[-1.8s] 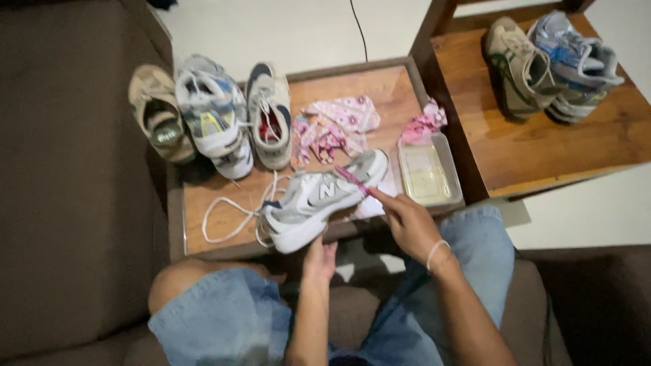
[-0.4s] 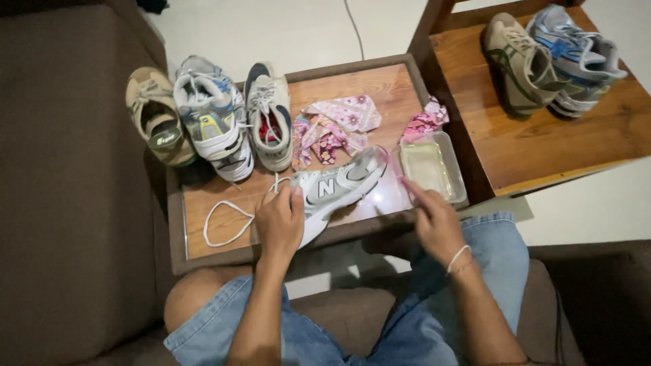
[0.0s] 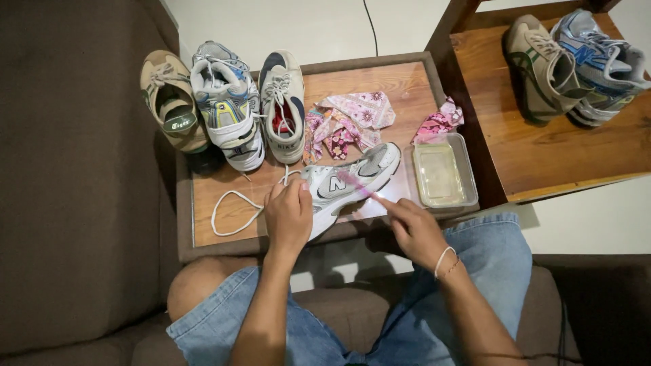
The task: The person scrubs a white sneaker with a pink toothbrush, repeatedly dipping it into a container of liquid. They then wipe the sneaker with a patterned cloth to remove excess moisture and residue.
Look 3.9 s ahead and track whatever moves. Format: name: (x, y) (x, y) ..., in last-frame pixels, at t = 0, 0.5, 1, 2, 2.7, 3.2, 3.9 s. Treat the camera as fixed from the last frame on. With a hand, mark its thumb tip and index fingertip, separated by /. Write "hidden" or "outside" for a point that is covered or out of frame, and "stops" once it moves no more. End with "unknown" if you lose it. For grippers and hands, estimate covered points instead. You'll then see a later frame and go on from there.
pink toothbrush: (370, 194) (375, 193) (384, 186) (404, 187) (399, 186) (426, 182) (393, 196)
left hand: (304, 185)/(307, 192) (303, 188)/(302, 188) (300, 188)/(301, 199) (300, 187)/(302, 201) (302, 189)/(301, 198) (302, 190)/(301, 200) (312, 200)/(304, 211)
right hand: (392, 220)/(374, 200) (402, 218)/(386, 200) (408, 215)/(393, 192) (423, 215)/(409, 193) (419, 215)/(405, 192) (433, 205)/(427, 179) (398, 211)/(403, 192)

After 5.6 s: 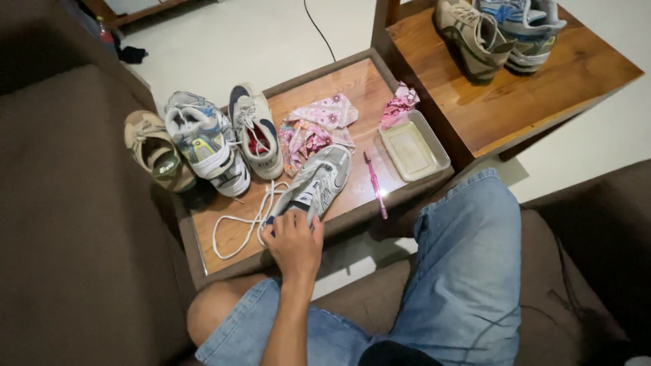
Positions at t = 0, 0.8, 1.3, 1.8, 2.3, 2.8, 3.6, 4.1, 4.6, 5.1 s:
pink toothbrush: (375, 184) (375, 184) (375, 184) (375, 184) (376, 182) (430, 151) (343, 196) (375, 170) (384, 171) (361, 195)
left hand: (314, 217)/(304, 217) (314, 222)/(306, 220) (313, 225)/(305, 221) (313, 223)/(301, 222) (295, 209)/(283, 219) (289, 198)/(281, 218) (280, 191)/(284, 200) (288, 190)/(290, 202) stops
right hand: outside outside outside outside (371, 194)/(384, 190) (429, 182)/(429, 154) (370, 221)/(349, 204) (398, 198)/(382, 179) (405, 198)/(390, 180) (388, 217)/(370, 201)

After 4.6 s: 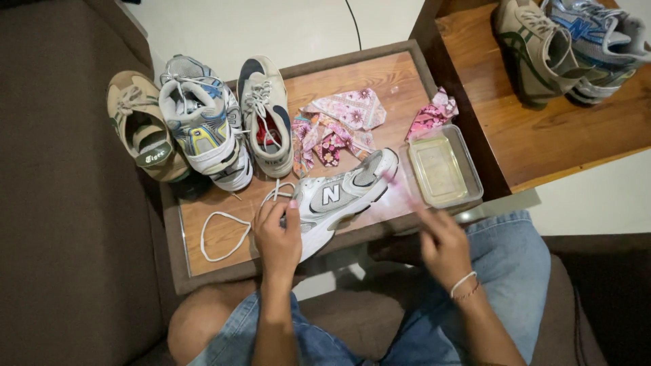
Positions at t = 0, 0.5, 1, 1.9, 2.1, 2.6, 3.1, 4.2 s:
pink toothbrush: (408, 196) (377, 220) (452, 187) (400, 196) (407, 191) (398, 201) (391, 205) (402, 202)
left hand: (290, 202)/(293, 214) (292, 205)/(294, 217) (296, 211)/(295, 234) (293, 219)/(290, 202) (295, 219)/(291, 201) (297, 223)/(291, 202) stops
right hand: (424, 228)/(412, 207) (403, 248)/(386, 228) (456, 224)/(451, 193) (416, 226)/(403, 203) (420, 224)/(408, 198) (415, 230)/(401, 207) (411, 233)/(396, 210) (416, 229)/(403, 202)

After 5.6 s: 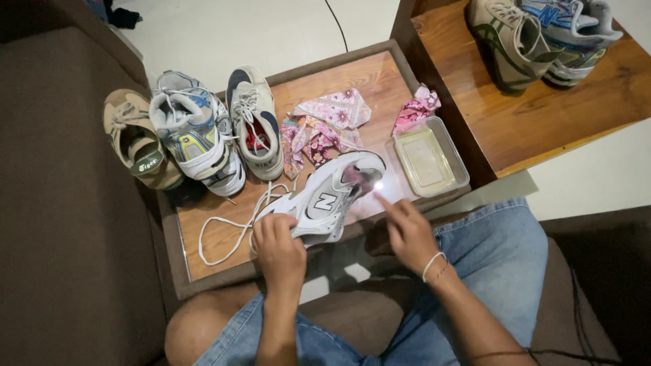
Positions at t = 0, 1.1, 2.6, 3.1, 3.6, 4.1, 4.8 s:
pink toothbrush: (374, 193) (352, 216) (368, 206) (370, 204) (377, 196) (395, 194) (437, 171)
left hand: (284, 236)/(293, 224) (292, 236)/(298, 233) (314, 241)/(298, 232) stops
right hand: (390, 222)/(376, 198) (378, 242)/(358, 223) (390, 230)/(372, 212) (393, 230)/(374, 210) (397, 224)/(380, 202) (409, 216)/(394, 196) (443, 209)/(440, 177)

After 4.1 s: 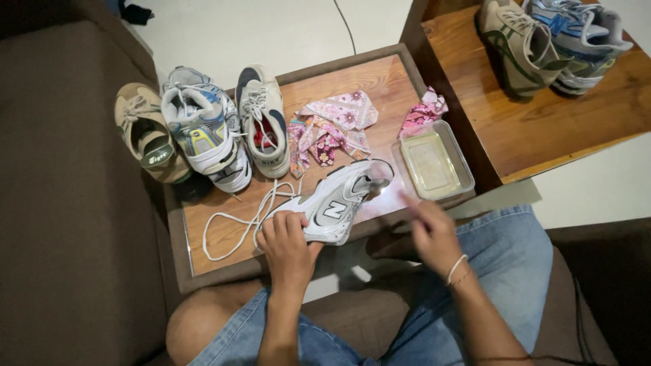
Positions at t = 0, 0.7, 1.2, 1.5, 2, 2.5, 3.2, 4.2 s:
pink toothbrush: (401, 195) (442, 175) (382, 191) (374, 193) (365, 215) (365, 214) (393, 196) (367, 212)
right hand: (413, 218)/(400, 198) (447, 212)/(446, 181) (404, 225)/(388, 198) (394, 226)/(378, 201) (386, 240)/(367, 220) (389, 240)/(371, 222) (409, 225)/(394, 201) (385, 235)/(371, 221)

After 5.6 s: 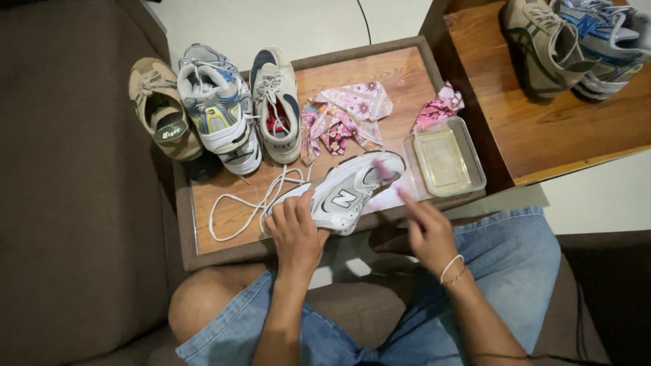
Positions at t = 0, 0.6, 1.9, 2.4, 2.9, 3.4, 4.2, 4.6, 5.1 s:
pink toothbrush: (397, 187) (385, 193) (373, 195) (376, 189) (340, 217) (355, 212) (397, 182) (383, 204) (414, 186)
left hand: (320, 218)/(309, 192) (323, 228)/(309, 191) (329, 235)/(318, 196) (327, 248)/(289, 215) (312, 248)/(282, 229) (312, 249)/(284, 229) (308, 247)/(285, 233) stops
right hand: (410, 220)/(399, 195) (402, 223)/(388, 201) (395, 222)/(379, 201) (398, 220)/(384, 192) (372, 244)/(351, 225) (379, 240)/(361, 221) (414, 218)/(402, 190) (400, 232)/(386, 212) (426, 216)/(416, 188)

